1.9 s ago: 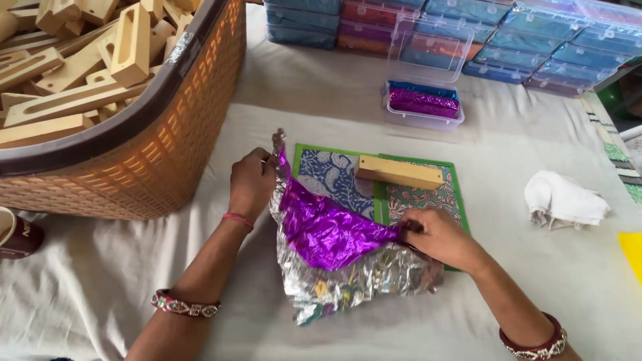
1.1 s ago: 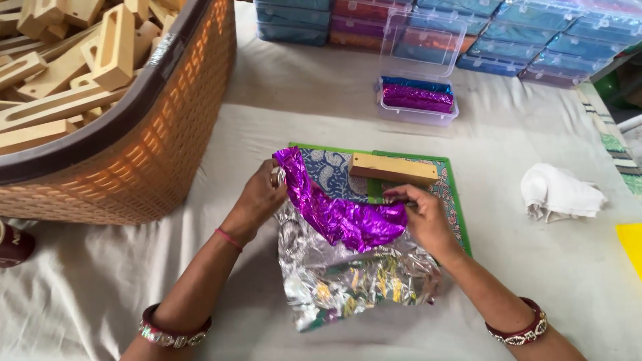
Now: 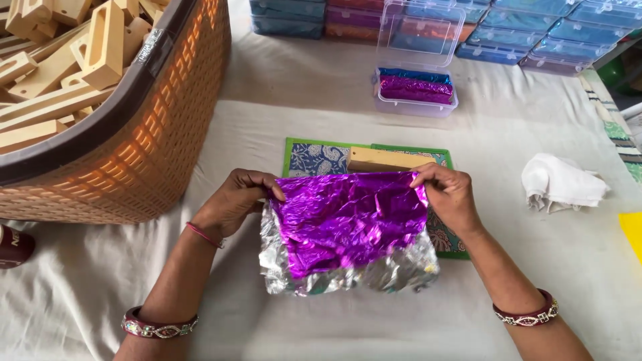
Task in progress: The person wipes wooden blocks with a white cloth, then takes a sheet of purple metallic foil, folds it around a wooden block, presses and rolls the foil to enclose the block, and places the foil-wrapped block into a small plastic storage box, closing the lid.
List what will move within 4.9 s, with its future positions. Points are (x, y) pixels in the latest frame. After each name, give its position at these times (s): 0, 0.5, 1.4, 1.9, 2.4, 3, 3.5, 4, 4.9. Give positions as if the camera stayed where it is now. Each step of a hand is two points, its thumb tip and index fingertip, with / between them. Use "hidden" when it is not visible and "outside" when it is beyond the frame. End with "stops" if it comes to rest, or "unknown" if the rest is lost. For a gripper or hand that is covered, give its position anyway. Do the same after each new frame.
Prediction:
purple metallic foil sheet: (348, 229) (338, 229) (333, 223) (337, 219) (341, 218) (332, 218) (336, 218) (345, 216) (342, 219)
left hand: (270, 192)/(280, 193) (294, 198)/(277, 180) (272, 189)/(281, 152) (276, 195)/(288, 164) (272, 204)/(292, 162) (274, 206)/(293, 162) (268, 208)/(286, 164) (325, 206)/(320, 172) (331, 270)/(328, 181)
right hand: (421, 185)/(411, 185) (414, 194)/(398, 192) (396, 220)/(388, 181) (397, 203)/(394, 194) (402, 200)/(398, 193) (362, 221)/(354, 184) (302, 237)/(304, 186) (309, 242)/(315, 187) (358, 283)/(351, 244)

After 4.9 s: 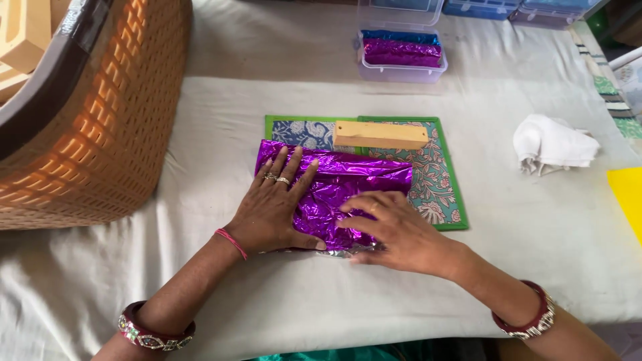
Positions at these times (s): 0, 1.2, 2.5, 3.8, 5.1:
purple metallic foil sheet: (333, 198) (332, 200) (338, 202) (342, 201) (363, 186)
wooden block: (380, 135) (380, 135) (380, 135) (428, 117) (491, 144)
left hand: (325, 250)/(315, 157) (323, 204)/(317, 155) (344, 221)/(327, 160) (343, 226)/(326, 158) (403, 194)/(402, 150)
right hand: (354, 262)/(344, 223) (322, 229)/(322, 174) (376, 230)/(376, 201) (434, 141)/(435, 103) (420, 196)/(424, 190)

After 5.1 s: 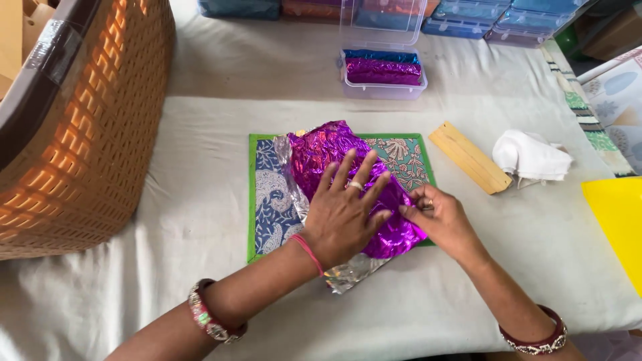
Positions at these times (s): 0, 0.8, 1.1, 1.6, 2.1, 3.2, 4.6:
purple metallic foil sheet: (346, 201) (336, 211) (333, 210) (340, 217) (347, 209) (348, 220) (338, 192)
left hand: (385, 209)/(382, 165) (357, 223)/(320, 157) (308, 178)/(281, 138) (347, 192)/(337, 151) (355, 204)/(339, 156) (354, 178)/(338, 162) (351, 170)/(343, 134)
right hand: (403, 209)/(406, 203) (330, 186)/(332, 153) (326, 189)/(330, 153) (336, 194)/(340, 151) (402, 242)/(419, 196) (385, 156)/(377, 148) (346, 206)/(372, 153)

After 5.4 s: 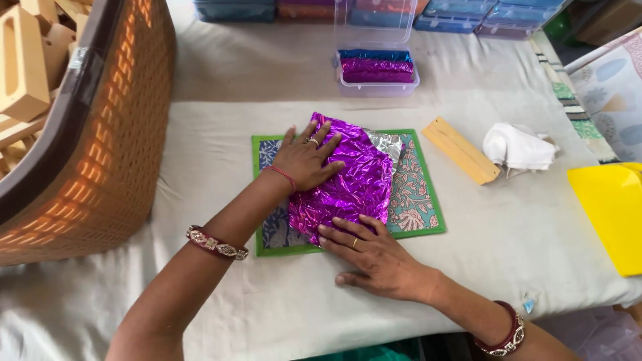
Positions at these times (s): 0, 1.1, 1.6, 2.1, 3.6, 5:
wooden block: (460, 150) (462, 146) (460, 145) (352, 137) (351, 144) (352, 146)
left hand: (346, 167)/(340, 133) (373, 190)/(370, 153) (372, 190)/(368, 153) (371, 192)/(362, 155) (352, 204)/(343, 165) (346, 179)/(332, 155)
right hand: (338, 283)/(322, 242) (465, 163)/(475, 139) (461, 163)/(471, 139) (362, 152)/(364, 127) (359, 159)/(358, 130) (359, 159)/(358, 129)

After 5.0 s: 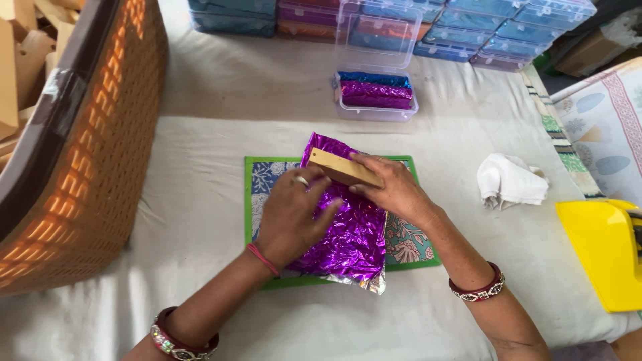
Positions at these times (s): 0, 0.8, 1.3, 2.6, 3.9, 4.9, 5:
purple metallic foil sheet: (341, 219) (335, 217) (349, 219) (355, 225) (353, 208) (355, 214) (355, 213)
wooden block: (347, 169) (352, 174) (352, 174) (355, 191) hidden hidden hidden
left hand: (342, 208)/(328, 181) (315, 146)/(309, 125) (309, 150)/(310, 149) (320, 189)/(325, 176) (292, 212)/(299, 191) (326, 194)/(324, 165) (324, 195)/(324, 166)
right hand: (355, 185)/(355, 154) (390, 172)/(392, 164) (391, 161)/(392, 159) (395, 196)/(395, 190) (377, 195)/(375, 169) (388, 201)/(387, 166) (395, 199)/(396, 164)

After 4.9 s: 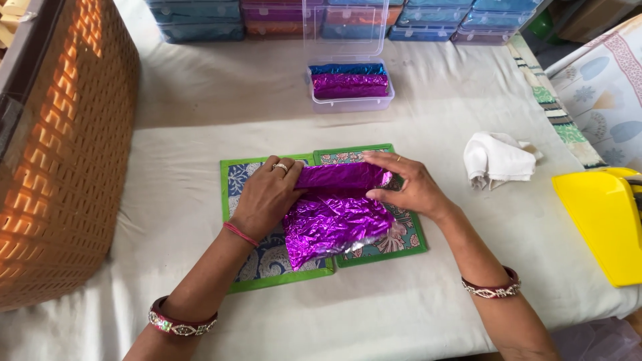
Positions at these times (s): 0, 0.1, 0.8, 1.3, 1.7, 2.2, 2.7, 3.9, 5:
small torn foil scrap: hidden hidden hidden hidden hidden hidden (388, 183) (427, 222) (572, 319)
right hand: (367, 193)/(363, 157) (374, 190)/(371, 155) (391, 183)/(384, 170) (388, 187)/(393, 187) (391, 191)/(392, 189) (387, 187)/(389, 185) (389, 189)/(394, 186) (439, 230)/(441, 225) (631, 285)/(635, 279)

